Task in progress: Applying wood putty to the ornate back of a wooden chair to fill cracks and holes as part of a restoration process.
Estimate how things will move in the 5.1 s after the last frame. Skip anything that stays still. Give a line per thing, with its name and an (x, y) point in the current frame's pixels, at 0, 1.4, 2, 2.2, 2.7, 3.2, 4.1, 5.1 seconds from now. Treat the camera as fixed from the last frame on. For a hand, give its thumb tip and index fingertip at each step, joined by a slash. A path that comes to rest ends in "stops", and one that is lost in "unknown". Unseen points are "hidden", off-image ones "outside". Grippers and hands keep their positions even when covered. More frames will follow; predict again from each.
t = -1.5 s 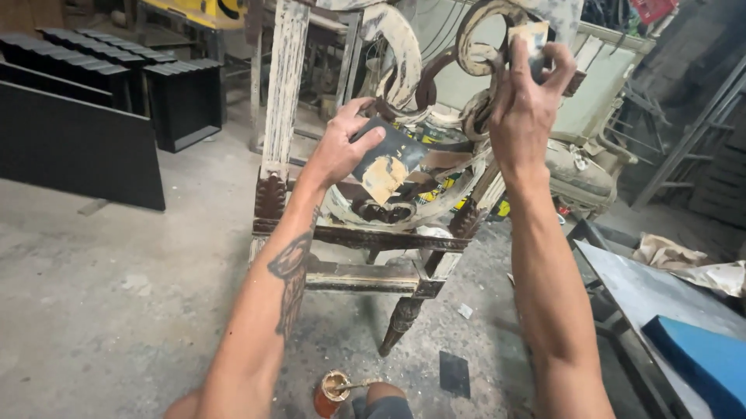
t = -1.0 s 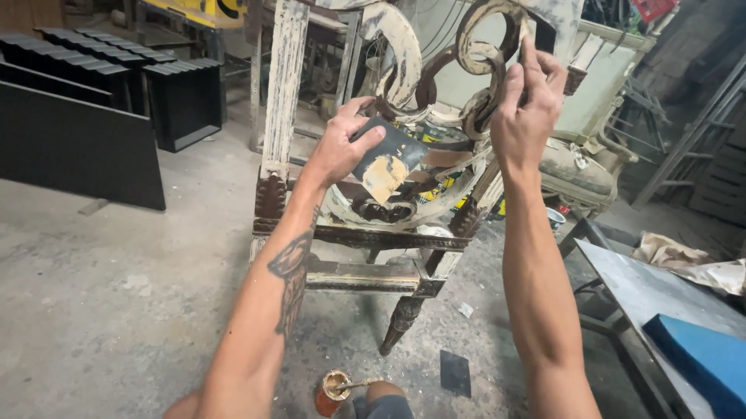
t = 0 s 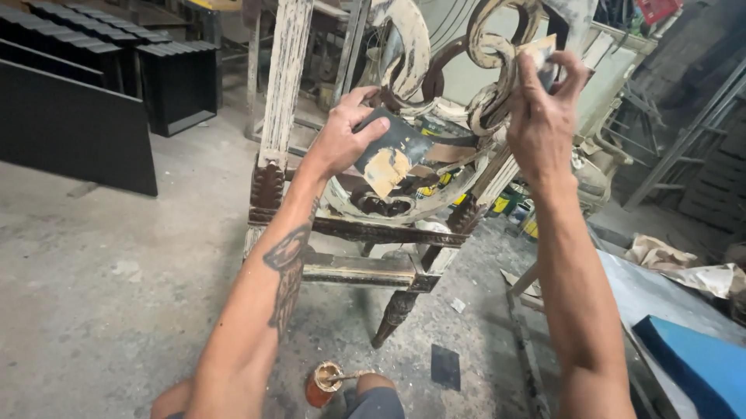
wide black plate with beige putty: (390, 151) (390, 151) (388, 149) (388, 151) (389, 151) (391, 151) (373, 181) (360, 233)
small black putty scraper: (540, 61) (551, 51) (545, 49) (552, 67) (540, 66) (559, 71) (460, 280) (507, 140)
left hand: (387, 120)/(392, 128) (386, 122)/(391, 134) (386, 119)/(389, 132) (385, 121)/(389, 136) (385, 120)/(388, 133) (391, 119)/(390, 132) (364, 158)/(368, 139) (347, 208)/(357, 209)
right hand: (519, 79)/(517, 50) (535, 71)/(522, 39) (527, 70)/(531, 34) (536, 82)/(533, 54) (526, 85)/(515, 55) (547, 97)/(536, 62) (463, 287)/(468, 266) (510, 148)/(507, 137)

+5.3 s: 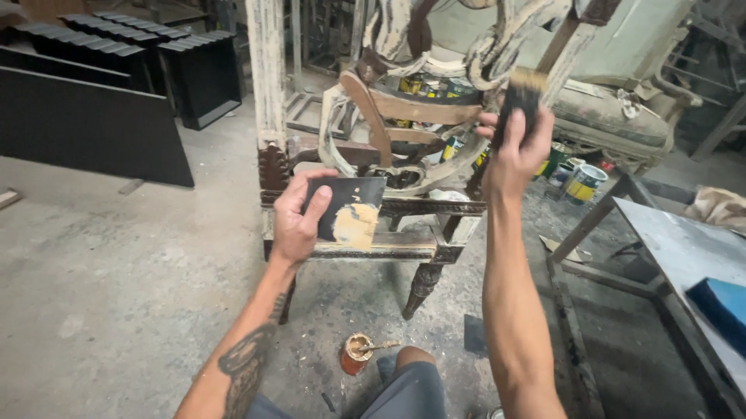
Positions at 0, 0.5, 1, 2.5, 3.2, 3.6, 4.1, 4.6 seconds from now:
wide black plate with beige putty: (347, 211) (350, 185) (367, 196) (339, 159) (346, 162) stops
small black putty scraper: (521, 101) (428, 207) (399, 220) (374, 78) (373, 79) (369, 76) (386, 97) (382, 95)
left hand: (326, 185)/(337, 184) (343, 184)/(333, 167) (362, 202)/(364, 184) (343, 139)/(349, 146) (344, 141)/(344, 130) (343, 142)/(344, 130) (336, 145)/(331, 150) (340, 143)/(344, 133)
right hand: (524, 112)/(521, 102) (429, 224)/(429, 190) (396, 239)/(387, 213) (362, 99)/(360, 58) (357, 102)/(356, 63) (361, 101)/(351, 66) (373, 117)/(367, 79) (365, 115)/(359, 79)

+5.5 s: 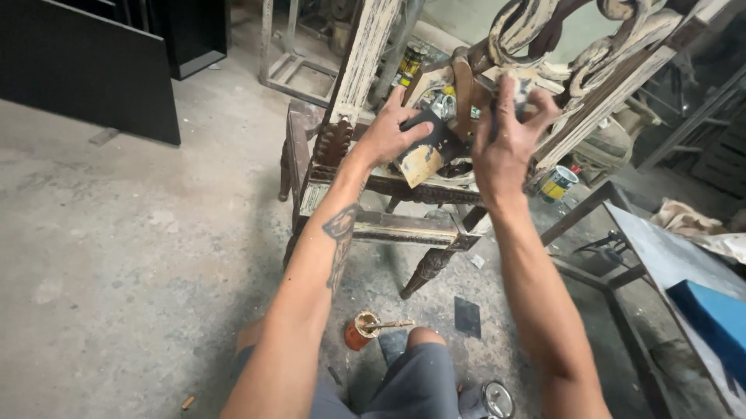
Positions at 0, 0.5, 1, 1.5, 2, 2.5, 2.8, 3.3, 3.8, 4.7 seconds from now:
small black putty scraper: (518, 93) (512, 105) (514, 93) (509, 84) (594, 62) (578, 28) (584, 54) (570, 39) (574, 19) (583, 27)
left hand: (433, 126)/(423, 114) (431, 132)/(419, 133) (436, 127)/(420, 113) (435, 127)/(428, 117) (441, 127)/(428, 118) (441, 127)/(423, 116) (438, 127)/(430, 125) (439, 125)/(396, 85) (440, 122)/(424, 103) (438, 124)/(400, 84)
right hand: (489, 105)/(508, 72) (484, 115)/(508, 88) (485, 94)/(519, 72) (480, 91)/(506, 60) (580, 56)/(603, 28) (554, 34)/(585, 11) (578, 42)/(603, 14) (567, 30)/(577, 13) (557, 3)/outside (577, 13)/outside

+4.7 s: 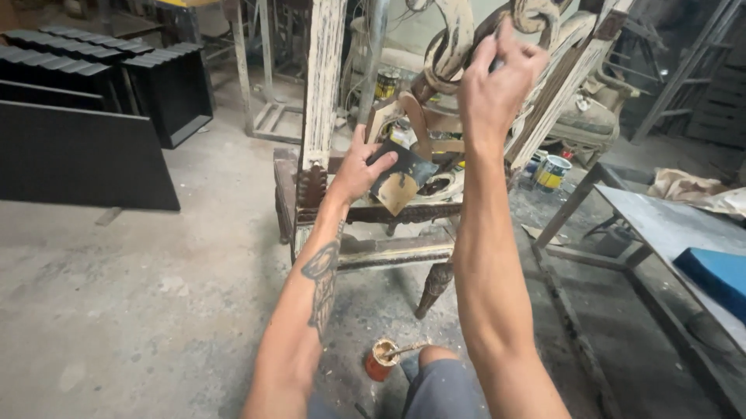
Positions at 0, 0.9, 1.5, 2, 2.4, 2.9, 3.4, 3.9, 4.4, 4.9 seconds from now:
wide black plate with beige putty: (400, 177) (398, 177) (399, 178) (388, 192) (406, 206) (421, 208) (394, 120) stops
small black putty scraper: (500, 49) (502, 61) (511, 66) (486, 198) (457, 228) (447, 230) (500, 76) (493, 81) (506, 64) (509, 60)
left hand: (398, 153)/(359, 123) (397, 156)/(393, 152) (396, 156)/(394, 153) (377, 178)/(364, 165) (401, 205)/(384, 195) (416, 214)/(408, 200) (381, 103)/(369, 92) (379, 106)/(351, 95) stops
right hand: (490, 39)/(507, 18) (482, 62)/(504, 29) (496, 66)/(519, 29) (488, 198)/(482, 176) (457, 242)/(450, 223) (444, 245)/(437, 224) (504, 88)/(502, 65) (486, 96)/(490, 71) (493, 78)/(483, 59) (497, 77)/(487, 54)

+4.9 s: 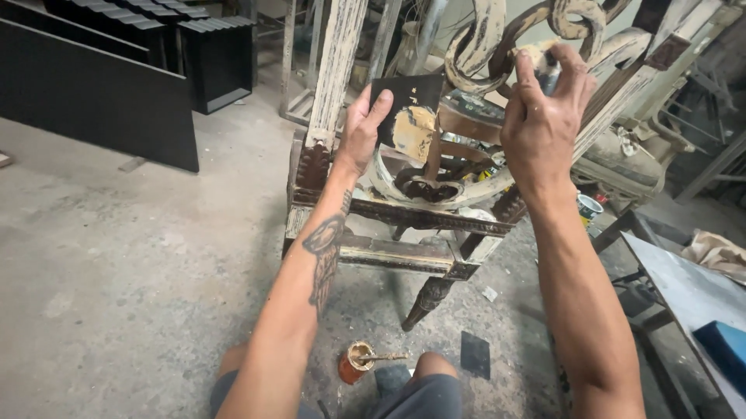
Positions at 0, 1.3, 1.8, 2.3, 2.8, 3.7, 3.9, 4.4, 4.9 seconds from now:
small black putty scraper: (540, 65) (531, 75) (532, 90) (536, 80) (532, 87) (537, 39) (532, 43) (540, 39) (540, 50)
right hand: (523, 83)/(516, 55) (519, 87)/(507, 64) (509, 100)/(512, 69) (515, 89)/(513, 77) (509, 96)/(512, 75) (524, 64)/(512, 45) (528, 66)/(515, 51) (547, 55)/(522, 35) (515, 60)/(522, 24)

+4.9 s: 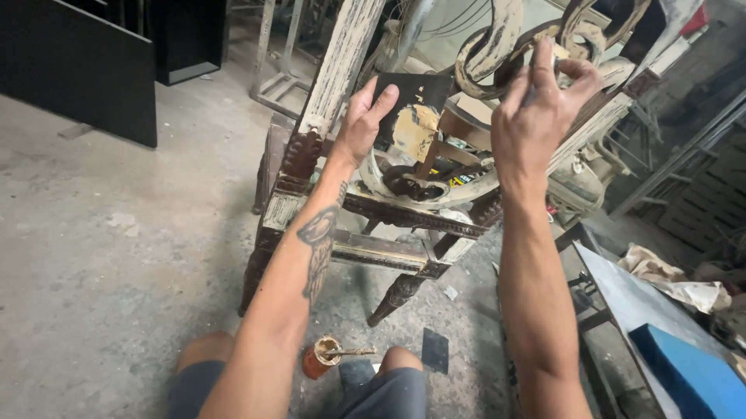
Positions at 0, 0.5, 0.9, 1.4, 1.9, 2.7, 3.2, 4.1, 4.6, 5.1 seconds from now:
wide black plate with beige putty: (411, 114) (413, 115) (414, 114) (414, 115) (414, 115) (414, 116) (417, 117) (417, 111) (375, 155) (366, 242)
small black putty scraper: (552, 64) (539, 85) (532, 77) (548, 64) (556, 63) (541, 85) (527, 76) (550, 134) (539, 101) (559, 84)
left hand: (394, 88)/(377, 72) (394, 90)/(377, 74) (394, 88)/(374, 76) (393, 89)/(376, 76) (393, 90)/(375, 75) (392, 92)/(378, 75) (391, 94)/(380, 79) (400, 81)/(378, 73) (359, 129)/(365, 121) (347, 205)/(347, 205)
right hand: (526, 71)/(539, 37) (520, 92)/(524, 63) (513, 88)/(513, 61) (523, 73)/(521, 50) (533, 66)/(540, 46) (537, 92)/(531, 78) (540, 92)/(510, 79) (568, 125)/(525, 150) (536, 106)/(536, 97) (552, 79)/(552, 68)

